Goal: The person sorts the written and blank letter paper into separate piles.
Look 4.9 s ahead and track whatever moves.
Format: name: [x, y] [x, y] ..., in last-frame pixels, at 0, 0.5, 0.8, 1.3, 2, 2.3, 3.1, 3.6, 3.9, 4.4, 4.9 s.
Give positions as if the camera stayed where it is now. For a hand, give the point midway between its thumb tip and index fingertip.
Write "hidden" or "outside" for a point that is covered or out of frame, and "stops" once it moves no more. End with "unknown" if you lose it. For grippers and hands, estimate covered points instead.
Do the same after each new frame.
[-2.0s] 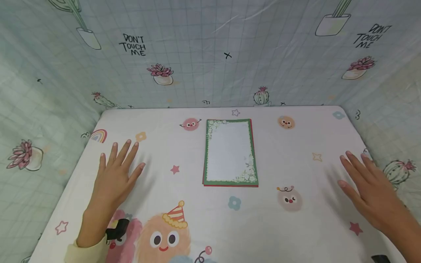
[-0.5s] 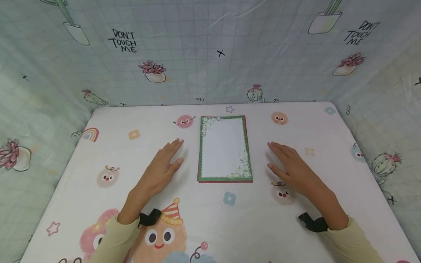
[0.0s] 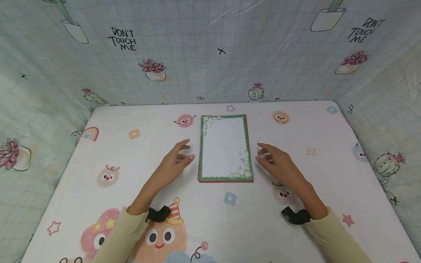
green-bordered letter paper: [225, 147] [225, 147] [225, 147] [226, 147] [227, 148] [229, 144] [242, 141] [250, 140] [256, 139] [266, 138] [281, 137]
left hand: [191, 148] [194, 149] [196, 149] [198, 150] [201, 148] [202, 147] [216, 145] [225, 142] [230, 141] [241, 141] [256, 140]
right hand: [257, 152] [251, 149] [249, 149] [248, 148] [249, 146] [252, 144] [266, 143] [275, 142] [280, 141] [292, 141] [306, 139]

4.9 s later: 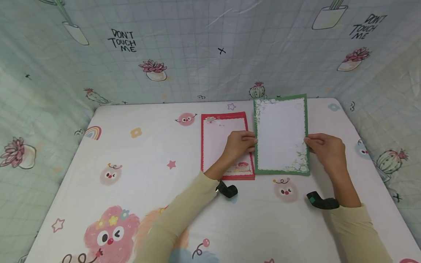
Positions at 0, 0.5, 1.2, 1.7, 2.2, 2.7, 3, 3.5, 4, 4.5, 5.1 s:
green-bordered letter paper: [281, 135] [289, 142] stops
red-bordered letter paper: [227, 145] [227, 145] [227, 145] [227, 145] [227, 145] [221, 147] [223, 147] [225, 156] [226, 154] [219, 148] [200, 140]
left hand: [256, 138] [266, 143] [243, 137] [198, 144] [197, 147] [199, 148] [199, 147] [204, 147] [203, 144] [196, 141] [187, 142]
right hand: [307, 137] [314, 142] [317, 140] [288, 143] [255, 151] [252, 153] [251, 153] [251, 153] [253, 149] [247, 143] [238, 142]

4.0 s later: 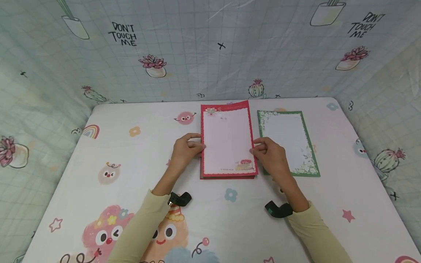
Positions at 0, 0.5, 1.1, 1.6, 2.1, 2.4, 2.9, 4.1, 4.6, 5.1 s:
red-bordered letter paper: [228, 140] [221, 135] [211, 133] [200, 134] [191, 137] [189, 139] [179, 142] [173, 142] stops
left hand: [202, 141] [195, 138] [186, 139] [175, 139] [165, 141] [163, 142] [154, 143] [148, 141] stops
right hand: [252, 147] [247, 140] [237, 139] [227, 136] [216, 137] [212, 139] [202, 141] [195, 143] stops

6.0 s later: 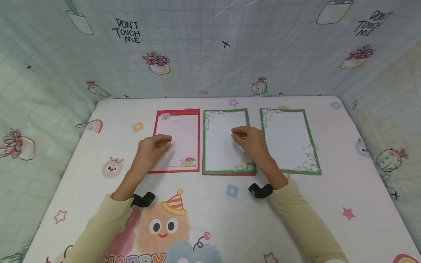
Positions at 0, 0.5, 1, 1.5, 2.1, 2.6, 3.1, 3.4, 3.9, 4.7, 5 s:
green-bordered letter paper: [228, 140] [228, 140] [229, 142] [229, 142] [230, 142] [228, 141] [227, 137] [229, 134] [235, 133] [238, 132] [239, 132]
left hand: [169, 143] [194, 143] [204, 140] [205, 141] [206, 138] [204, 137] [203, 136] [204, 133] [211, 131] [215, 132] [216, 131]
right hand: [231, 133] [257, 139] [255, 139] [254, 140] [254, 138] [249, 138] [250, 133] [252, 134] [259, 135] [261, 134] [262, 133]

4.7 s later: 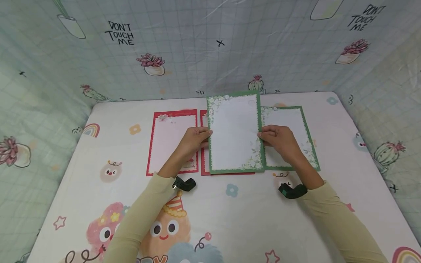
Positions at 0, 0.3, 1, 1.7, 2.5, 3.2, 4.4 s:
green-bordered letter paper: [236, 131] [237, 132] [252, 127] [267, 126] [277, 126] [285, 127] [289, 133]
left hand: [213, 132] [213, 131] [229, 129] [243, 129] [252, 131] [259, 130] [267, 132]
right hand: [259, 132] [259, 131] [277, 127] [293, 125] [305, 124] [313, 124] [315, 133]

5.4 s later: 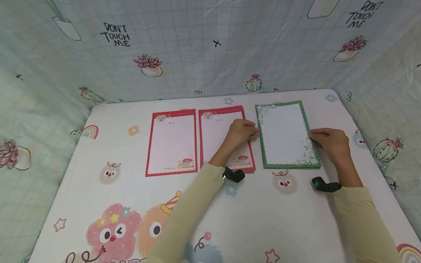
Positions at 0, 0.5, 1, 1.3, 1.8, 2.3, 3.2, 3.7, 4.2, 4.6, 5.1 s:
left hand: [256, 127] [216, 129] [188, 138] [188, 138] [191, 139] [197, 137] stops
right hand: [311, 133] [319, 131] [281, 131] [266, 133] [254, 137] [249, 139] stops

